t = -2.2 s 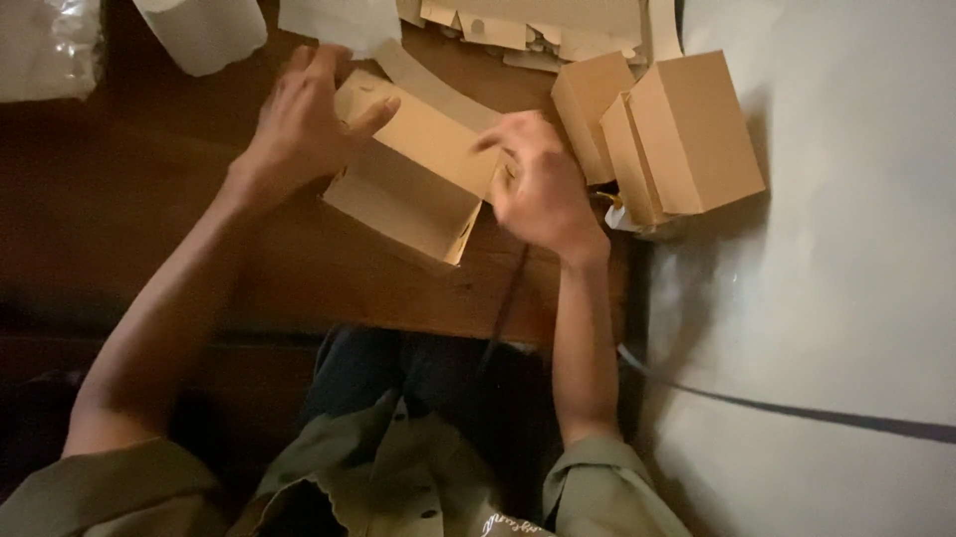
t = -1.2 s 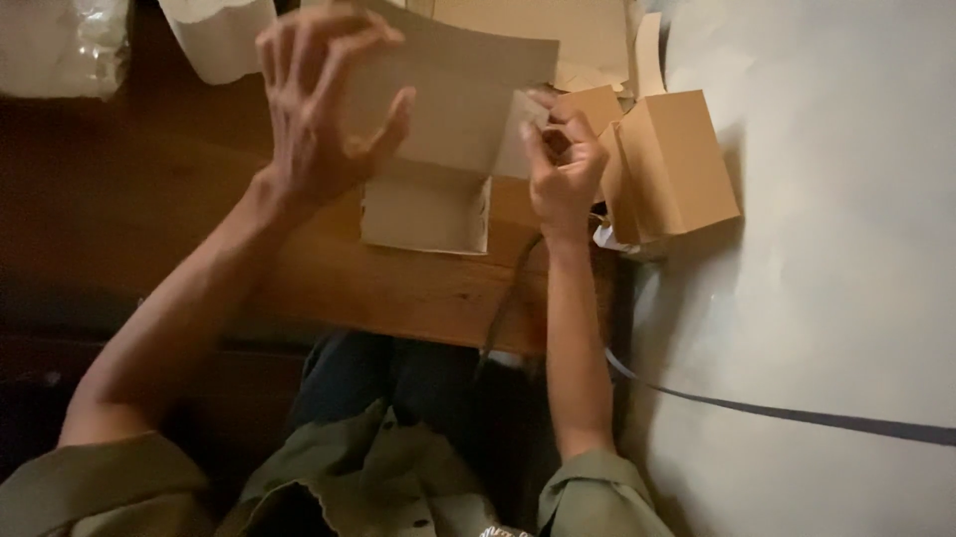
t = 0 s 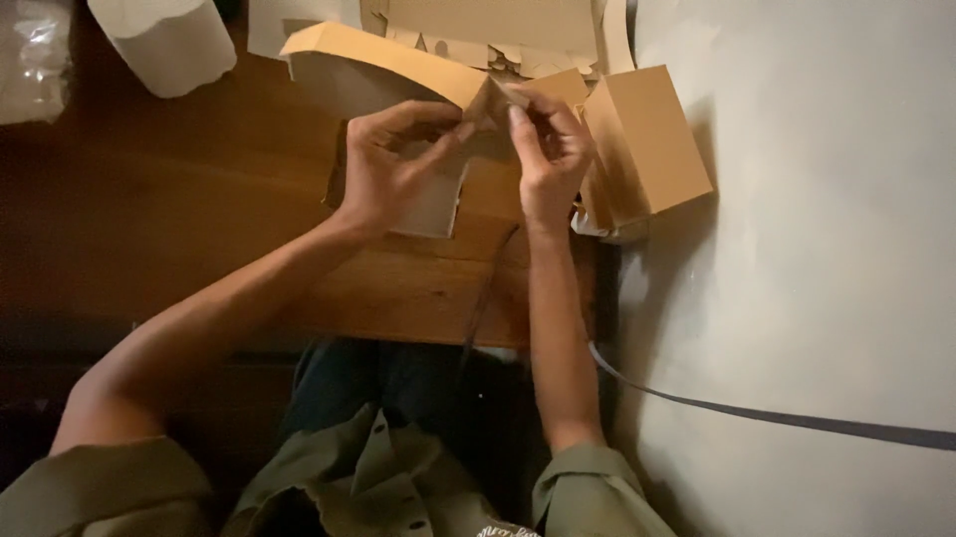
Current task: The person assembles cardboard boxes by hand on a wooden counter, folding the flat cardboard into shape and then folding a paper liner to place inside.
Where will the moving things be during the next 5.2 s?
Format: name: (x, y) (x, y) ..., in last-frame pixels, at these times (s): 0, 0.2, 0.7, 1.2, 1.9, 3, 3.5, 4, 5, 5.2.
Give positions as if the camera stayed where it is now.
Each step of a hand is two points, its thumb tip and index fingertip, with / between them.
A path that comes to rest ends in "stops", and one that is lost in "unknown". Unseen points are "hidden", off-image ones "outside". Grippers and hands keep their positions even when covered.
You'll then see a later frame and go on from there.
brown cardboard clamshell box: (403, 127) (400, 125) (391, 125) (395, 122) (392, 120) (432, 136) (427, 134) (451, 107) (443, 120) (462, 111)
left hand: (470, 135)/(466, 117) (464, 133)/(472, 109) (470, 132)/(472, 114) (471, 128)/(472, 120) (463, 119)/(465, 118) (507, 191)/(494, 158) (512, 202)/(497, 163) (488, 163)/(467, 151) (382, 51)/(365, 38) (400, 101)/(386, 76)
right hand: (516, 113)/(510, 92) (491, 118)/(496, 92) (489, 117)/(499, 93) (487, 122)/(498, 92) (478, 116)/(498, 86) (566, 106)/(488, 73) (569, 117)/(489, 71) (461, 142)/(504, 77) (523, 126)/(525, 101) (458, 145)/(442, 136)

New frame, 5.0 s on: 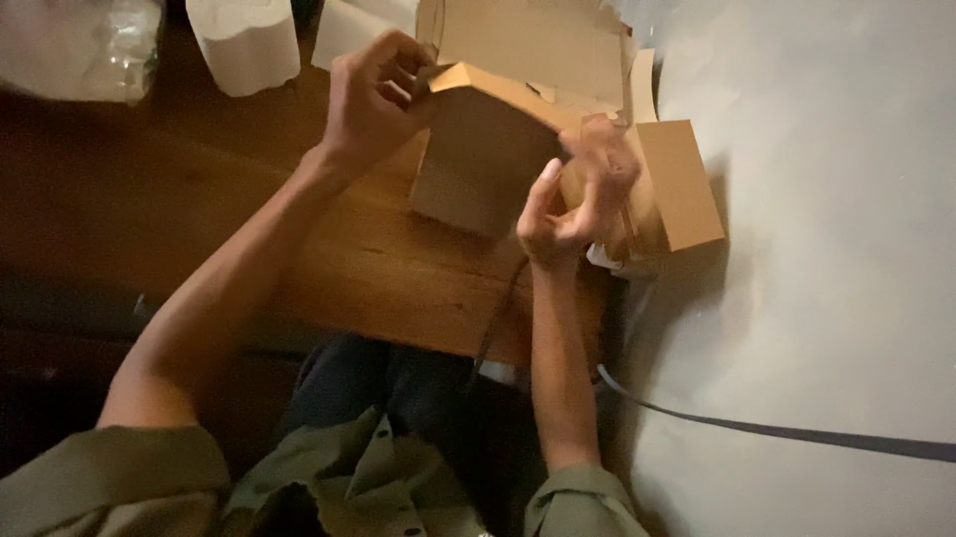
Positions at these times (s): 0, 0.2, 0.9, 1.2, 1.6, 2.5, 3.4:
brown cardboard clamshell box: (490, 149) (506, 143) (523, 149) (529, 148) (530, 150) (536, 150) (444, 148)
left hand: (441, 83)/(429, 71) (449, 128)/(443, 105) (485, 140)/(480, 137) (491, 144)/(489, 135) (488, 138)/(486, 133) (496, 149)/(491, 136) unknown
right hand: (564, 162)/(568, 140) (504, 172)/(488, 163) (514, 150)/(517, 149) (506, 152)/(508, 156) (503, 154)/(504, 156) (509, 156)/(499, 153) (495, 146)/(500, 116)

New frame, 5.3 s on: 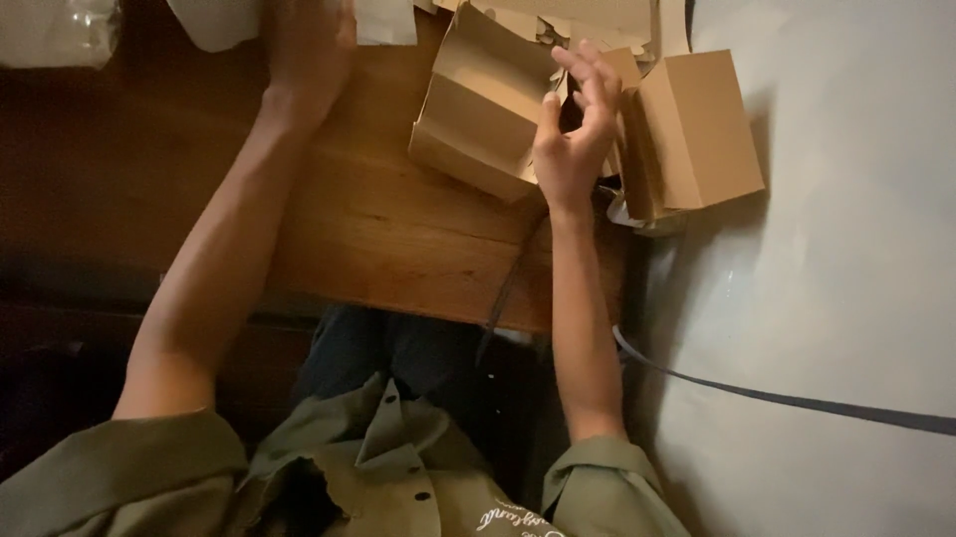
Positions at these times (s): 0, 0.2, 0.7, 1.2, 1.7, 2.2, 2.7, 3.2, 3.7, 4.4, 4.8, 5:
white paper liner: hidden hidden hidden hidden (295, 225) (307, 201) (311, 205) (337, 204) (326, 201) (301, 186) stops
right hand: (550, 99)/(553, 56) (559, 92)/(549, 69) (356, 198)/(328, 149) (365, 178)/(350, 127) (394, 133)/(349, 135) (394, 224)/(375, 196) (372, 225)/(345, 180) (437, 227)/(428, 229) (422, 218)/(420, 212) (323, 136)/(328, 134) (307, 129)/(299, 113) (309, 125)/(303, 119)

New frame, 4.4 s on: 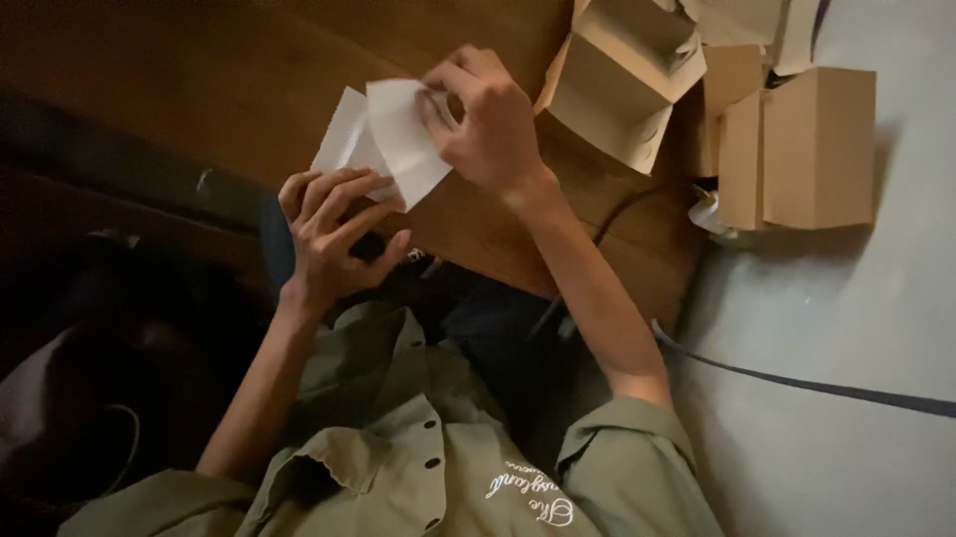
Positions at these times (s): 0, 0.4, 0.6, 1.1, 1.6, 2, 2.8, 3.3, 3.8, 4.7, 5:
white paper liner: (388, 146) (390, 140) (393, 139) (394, 136) (391, 135) (390, 135) (395, 137) (418, 157) (476, 209) stops
left hand: (410, 224)/(399, 205) (371, 182)/(362, 146) (368, 180)/(361, 145) (363, 178)/(361, 146) (362, 175)/(361, 145) (369, 173)/(346, 115) (402, 191)/(371, 126) (431, 220)/(398, 157) (477, 260)/(453, 201) (478, 265)/(456, 207) (484, 273)/(456, 210)
right hand: (422, 94)/(427, 93) (406, 83)/(402, 63) (410, 80)/(406, 71) (411, 82)/(403, 55) (413, 79)/(405, 49) (412, 80)/(404, 45) (419, 81)/(411, 44) (451, 194)/(436, 171) (516, 277)/(505, 258) (522, 268)/(512, 249) (511, 266)/(518, 245)

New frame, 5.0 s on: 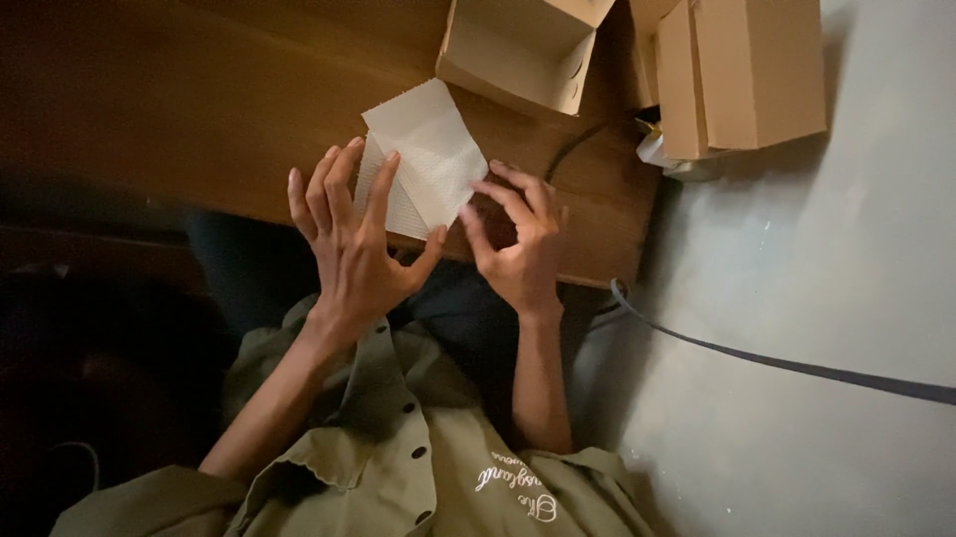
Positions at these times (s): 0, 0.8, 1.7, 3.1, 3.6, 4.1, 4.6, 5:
right hand: (467, 210)/(470, 185) (463, 193)/(493, 152) (440, 210)/(483, 147) (453, 200)/(483, 147) (481, 173)/(493, 148) (454, 200)/(484, 148) (474, 175)/(488, 146) (473, 173)/(487, 146)

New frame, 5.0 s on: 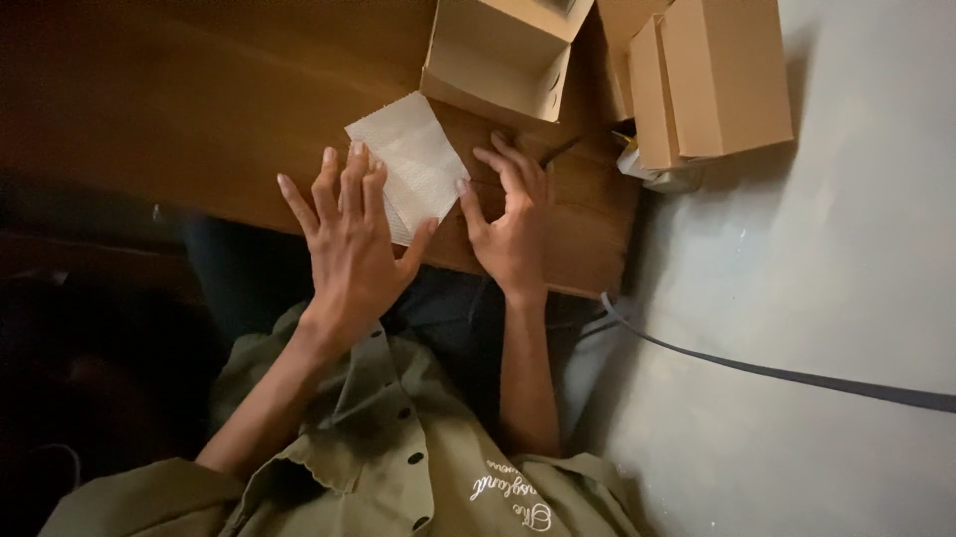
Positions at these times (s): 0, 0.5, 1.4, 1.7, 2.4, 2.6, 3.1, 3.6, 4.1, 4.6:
white paper liner: (408, 166) (411, 164) (409, 165) (411, 165) (411, 160) (414, 162) (384, 149) (372, 112) (365, 166) (410, 184)
left hand: (435, 217)/(381, 166) (432, 229)/(386, 165) (433, 230)/(387, 168) (432, 229)/(386, 167) (435, 230)/(384, 160) (440, 228)/(391, 159) (378, 212)/(350, 154) (343, 243)/(334, 217) (330, 234)/(326, 206) (310, 227)/(318, 218)
right hand: (461, 180)/(474, 154) (452, 193)/(473, 150) (465, 178)/(475, 153) (470, 176)/(475, 155) (461, 178)/(473, 144) (470, 176)/(477, 147) (442, 179)/(437, 158) (318, 139)/(327, 127) (412, 164)/(413, 155) (499, 215)/(497, 205)

